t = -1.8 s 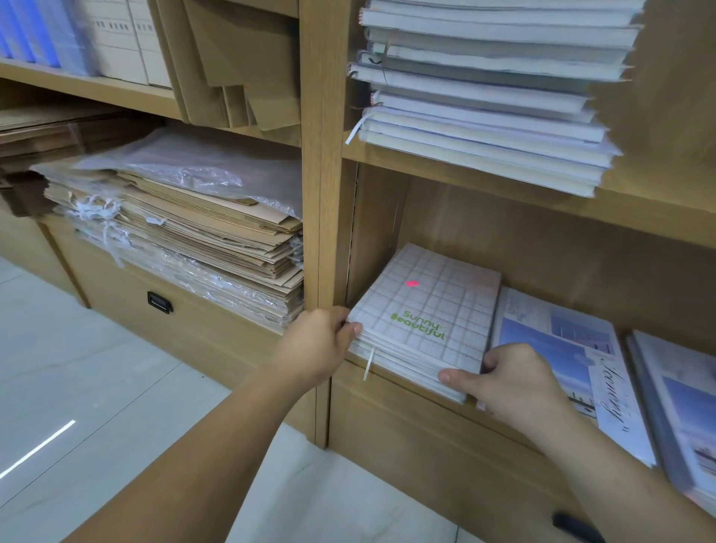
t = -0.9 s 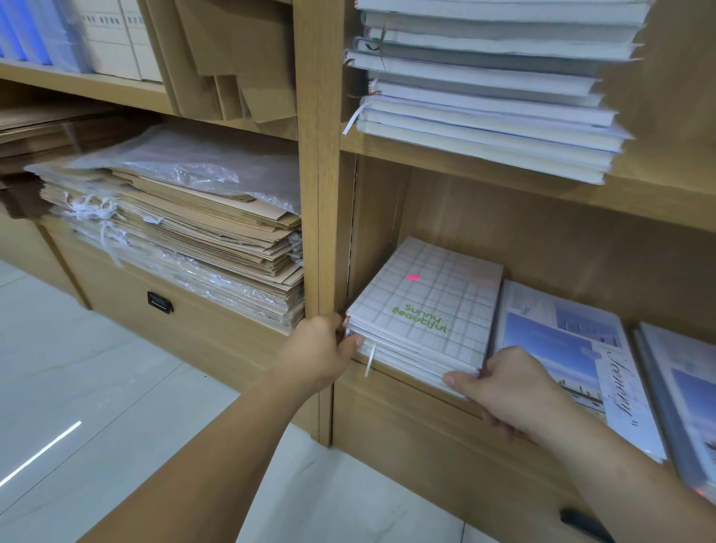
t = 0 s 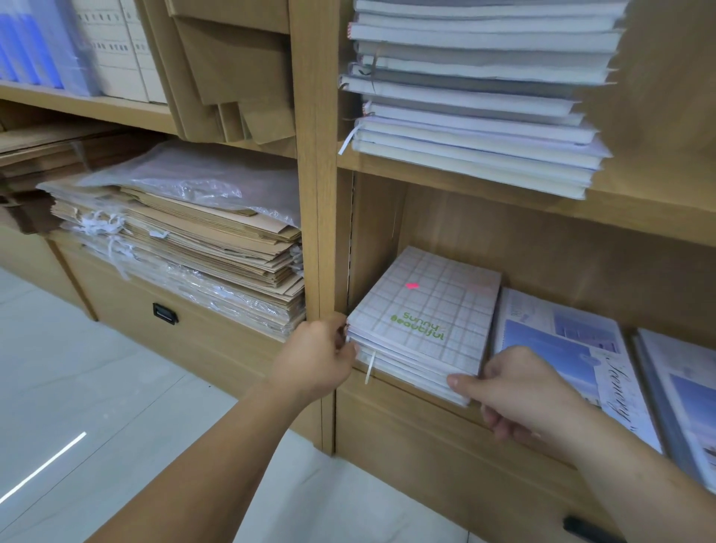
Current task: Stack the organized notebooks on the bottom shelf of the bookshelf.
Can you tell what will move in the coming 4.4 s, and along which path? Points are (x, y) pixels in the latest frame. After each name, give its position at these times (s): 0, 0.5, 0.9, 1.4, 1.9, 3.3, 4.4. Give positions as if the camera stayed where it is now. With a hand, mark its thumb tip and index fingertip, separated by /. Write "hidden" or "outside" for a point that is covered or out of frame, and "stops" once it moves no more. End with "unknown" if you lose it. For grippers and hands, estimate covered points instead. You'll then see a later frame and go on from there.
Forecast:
stack of notebooks with blue cover: hidden outside outside outside outside (600, 372) (586, 363)
left hand: (354, 340)/(348, 342) (361, 320)/(357, 325) outside outside outside (535, 359)/(542, 380) (523, 429)/(496, 408)
right hand: (453, 374)/(482, 404) (481, 369)/(515, 408) outside outside outside (703, 406)/(689, 377) (639, 484)/(696, 470)

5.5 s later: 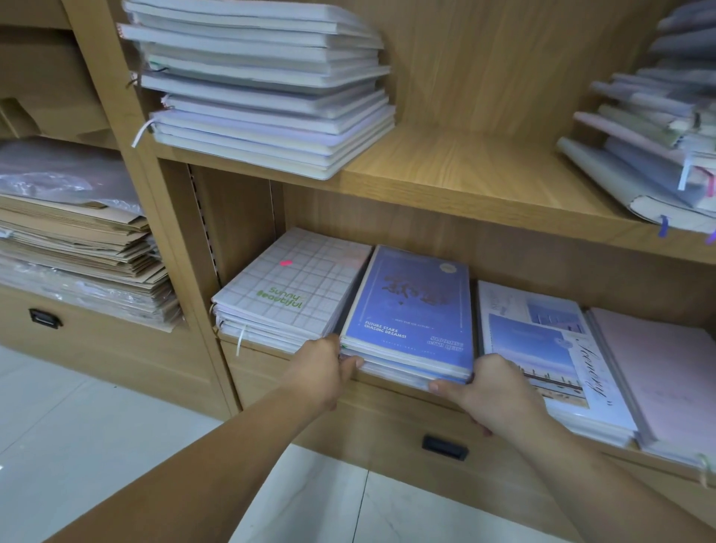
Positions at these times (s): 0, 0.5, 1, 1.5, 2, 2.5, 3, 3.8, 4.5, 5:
stack of notebooks with blue cover: (412, 312) (415, 311) (413, 317) (414, 314) (416, 323) (417, 322) (418, 317) (423, 317) (434, 293) (437, 289)
left hand: (358, 355)/(337, 364) (361, 356)/(364, 353) (357, 366)/(354, 364) (361, 361)/(360, 356) (362, 372)/(359, 352) (363, 371)/(363, 352) (367, 358)/(361, 372) (378, 327)/(362, 334) (380, 296)/(372, 304) (384, 300)/(375, 308)
right hand: (429, 381)/(473, 401) (431, 385)/(451, 384) (427, 391)/(453, 391) (431, 387)/(451, 379) (433, 412)/(449, 389) (435, 391)/(448, 387) (432, 381)/(459, 397) (460, 348)/(473, 381) (476, 320)/(485, 356) (484, 310)/(485, 345)

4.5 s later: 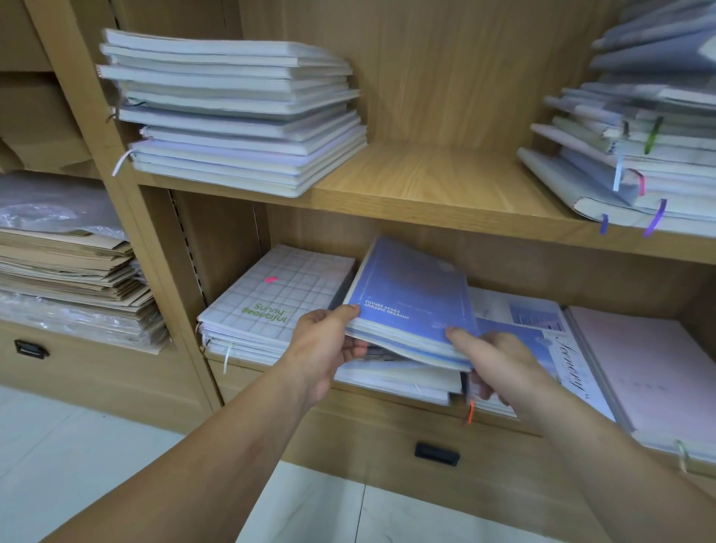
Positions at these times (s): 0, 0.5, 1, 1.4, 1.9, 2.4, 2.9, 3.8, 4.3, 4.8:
stack of notebooks with blue cover: (412, 300) (416, 296) (412, 314) (405, 318) stops
left hand: (360, 306)/(354, 315) (366, 310)/(358, 319) (354, 328)/(336, 358) (331, 366)/(321, 378) (346, 373)/(335, 369) (346, 379)/(339, 378) (348, 380)/(341, 374) (343, 350)/(324, 378) (339, 376)/(344, 366) (342, 339)/(344, 367)
right hand: (452, 324)/(465, 358) (462, 313)/(466, 348) (455, 327)/(468, 361) (414, 383)/(462, 383) (404, 407)/(446, 385) (406, 404)/(449, 393) (413, 389)/(458, 388) (418, 380)/(463, 387) (422, 382)/(458, 387) (415, 380)/(466, 386)

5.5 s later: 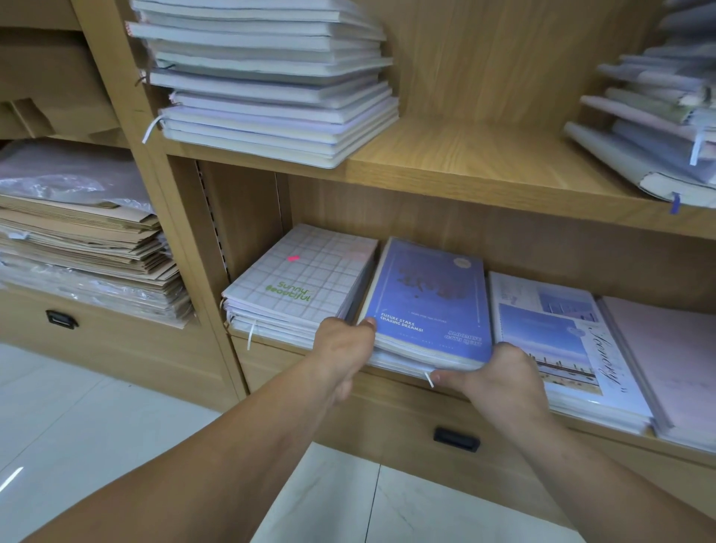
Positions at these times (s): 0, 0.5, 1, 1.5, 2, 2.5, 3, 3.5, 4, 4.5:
left hand: (373, 314)/(356, 323) (370, 318)/(356, 343) (372, 353)/(367, 350) (367, 350)/(342, 356) (369, 346)/(350, 341) (368, 338)/(339, 349) (367, 337)/(338, 351) (352, 360)/(347, 364) (348, 353)/(340, 364) (345, 349)/(344, 349)
right hand: (430, 373)/(483, 375) (430, 376)/(483, 376) (426, 372)/(472, 377) (425, 378)/(471, 378) (434, 369)/(482, 383) (446, 363)/(487, 375) (443, 364)/(490, 382) (433, 382)/(479, 406) (436, 382)/(482, 412) (439, 374)/(483, 378)

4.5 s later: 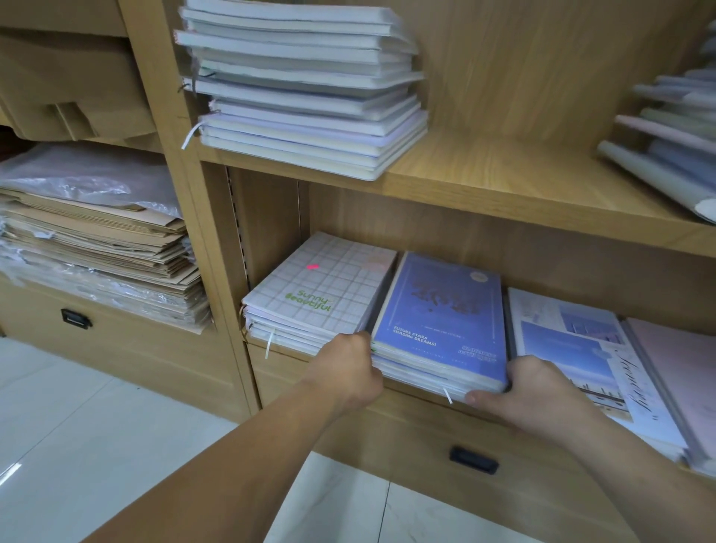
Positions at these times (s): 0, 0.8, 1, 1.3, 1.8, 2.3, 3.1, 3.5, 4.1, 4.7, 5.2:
stack of notebooks with cream illustrated cover: (300, 45) (300, 45) (314, 37) (345, 56) (388, 81) (522, 459) (602, 340) (599, 345) (613, 352) (601, 353) (596, 349)
left hand: (366, 363)/(365, 362) outside outside outside/(235, 35) outside/(285, 39) outside (575, 330)/(530, 327) (575, 336)/(534, 324) (526, 365)/(523, 363) (564, 417)/(550, 412) (554, 408)/(532, 408)
right hand: (465, 393)/(511, 400) outside/(400, 42) outside/(388, 19) (399, 2)/(408, 28) (506, 15)/(499, 40) outside (696, 337)/(678, 339) (678, 347)/(669, 359) (692, 435)/(715, 448) (664, 449)/(674, 447) (656, 449)/(675, 446)

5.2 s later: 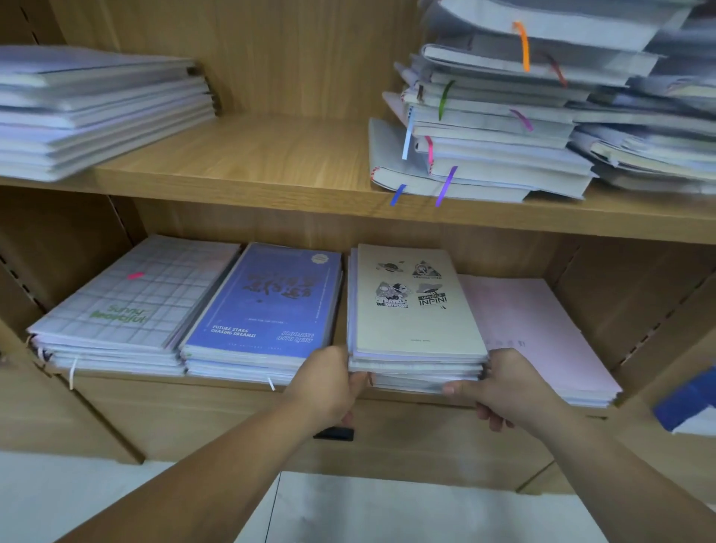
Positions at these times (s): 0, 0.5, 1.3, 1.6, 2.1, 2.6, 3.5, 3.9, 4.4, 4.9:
left hand: (367, 372)/(347, 376) (370, 363)/(350, 367) (367, 364)/(335, 360) (367, 361)/(340, 357) (363, 362)/(349, 353) (372, 356)/(334, 353) (372, 353)/(340, 352) (377, 351)/(332, 350) (360, 346)/(334, 347) (338, 361)/(329, 365)
right hand: (444, 387)/(462, 380) (444, 383)/(476, 388) (445, 365)/(463, 363) (445, 366)/(461, 354) (449, 370)/(464, 356) (447, 364)/(497, 369) (442, 359)/(446, 330) (427, 365)/(448, 332) (441, 357)/(449, 339) (442, 368)/(452, 349)

